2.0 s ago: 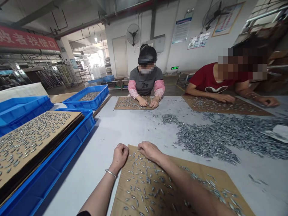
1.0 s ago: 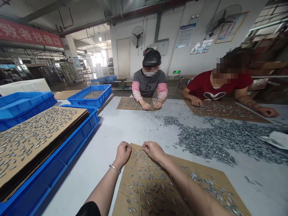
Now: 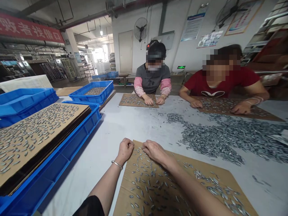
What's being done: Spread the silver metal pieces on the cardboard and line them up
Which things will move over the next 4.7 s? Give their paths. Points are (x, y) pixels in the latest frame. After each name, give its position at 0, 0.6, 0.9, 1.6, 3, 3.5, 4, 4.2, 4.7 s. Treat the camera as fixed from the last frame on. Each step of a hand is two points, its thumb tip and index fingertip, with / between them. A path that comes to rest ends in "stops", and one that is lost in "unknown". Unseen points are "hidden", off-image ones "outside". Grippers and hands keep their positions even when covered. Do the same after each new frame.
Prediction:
small silver metal pieces: (143, 154) (141, 157) (141, 158) (144, 160) (139, 157) (138, 161) (141, 163) (140, 166) (139, 166)
right hand: (145, 150)/(144, 152) (143, 152)/(143, 155) (144, 153)/(145, 158) (147, 156)/(148, 160) (139, 151)/(140, 154) (138, 155)/(140, 159) (142, 157)/(144, 161) (141, 162)/(143, 168) (140, 159)/(141, 164)

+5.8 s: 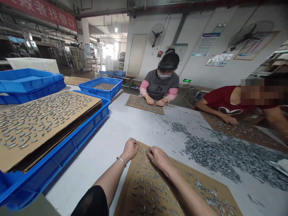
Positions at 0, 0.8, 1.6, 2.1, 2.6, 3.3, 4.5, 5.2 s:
small silver metal pieces: (147, 157) (144, 154) (143, 153) (145, 156) (145, 154) (149, 154) (153, 156) (148, 150)
right hand: (149, 152)/(149, 155) (146, 147)/(146, 151) (146, 147)/(146, 150) (147, 152)/(148, 156) (149, 151)/(148, 154) (153, 151)/(152, 153) (157, 153)/(156, 155) (151, 147)/(149, 148)

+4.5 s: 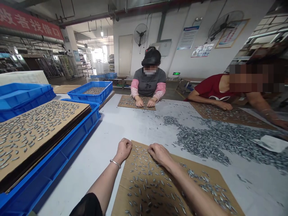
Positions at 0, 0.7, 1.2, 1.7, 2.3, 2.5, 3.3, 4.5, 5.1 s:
small silver metal pieces: (147, 154) (141, 150) (140, 150) (146, 157) (147, 155) (146, 154) (144, 157) (151, 165) (151, 167)
right hand: (150, 150)/(149, 153) (143, 145)/(142, 147) (141, 145)/(141, 149) (149, 156)/(150, 160) (150, 152)/(150, 155) (149, 151)/(149, 155) (146, 154)/(146, 158) (154, 164)/(155, 168) (154, 163)/(155, 168)

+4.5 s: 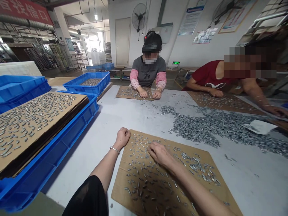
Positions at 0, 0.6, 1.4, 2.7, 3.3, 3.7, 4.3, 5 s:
small silver metal pieces: (148, 151) (148, 152) (149, 156) (147, 154) (150, 156) (156, 149) (147, 150) (144, 150)
right hand: (151, 149)/(151, 153) (151, 148)/(152, 153) (151, 155)/(153, 161) (149, 153)/(150, 159) (153, 155)/(153, 158) (161, 146)/(162, 151) (149, 149)/(149, 153) (147, 151)/(148, 155)

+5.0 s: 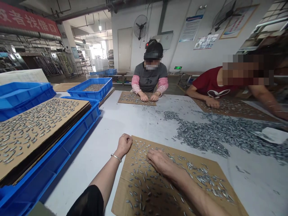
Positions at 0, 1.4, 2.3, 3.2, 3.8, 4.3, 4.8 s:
small silver metal pieces: (147, 158) (148, 146) (152, 150) (151, 150) (152, 151) (156, 153) (154, 151)
right hand: (150, 159)/(151, 164) (151, 144)/(151, 146) (155, 147)/(156, 150) (154, 148)/(155, 152) (153, 147)/(155, 151) (158, 148)/(160, 153) (155, 149)/(156, 153)

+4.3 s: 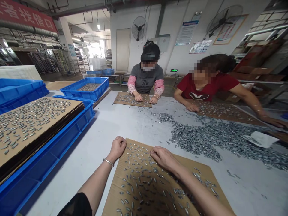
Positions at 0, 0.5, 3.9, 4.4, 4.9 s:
left hand: (124, 142)/(126, 144) (124, 142)/(125, 144) (124, 131)/(122, 134) stops

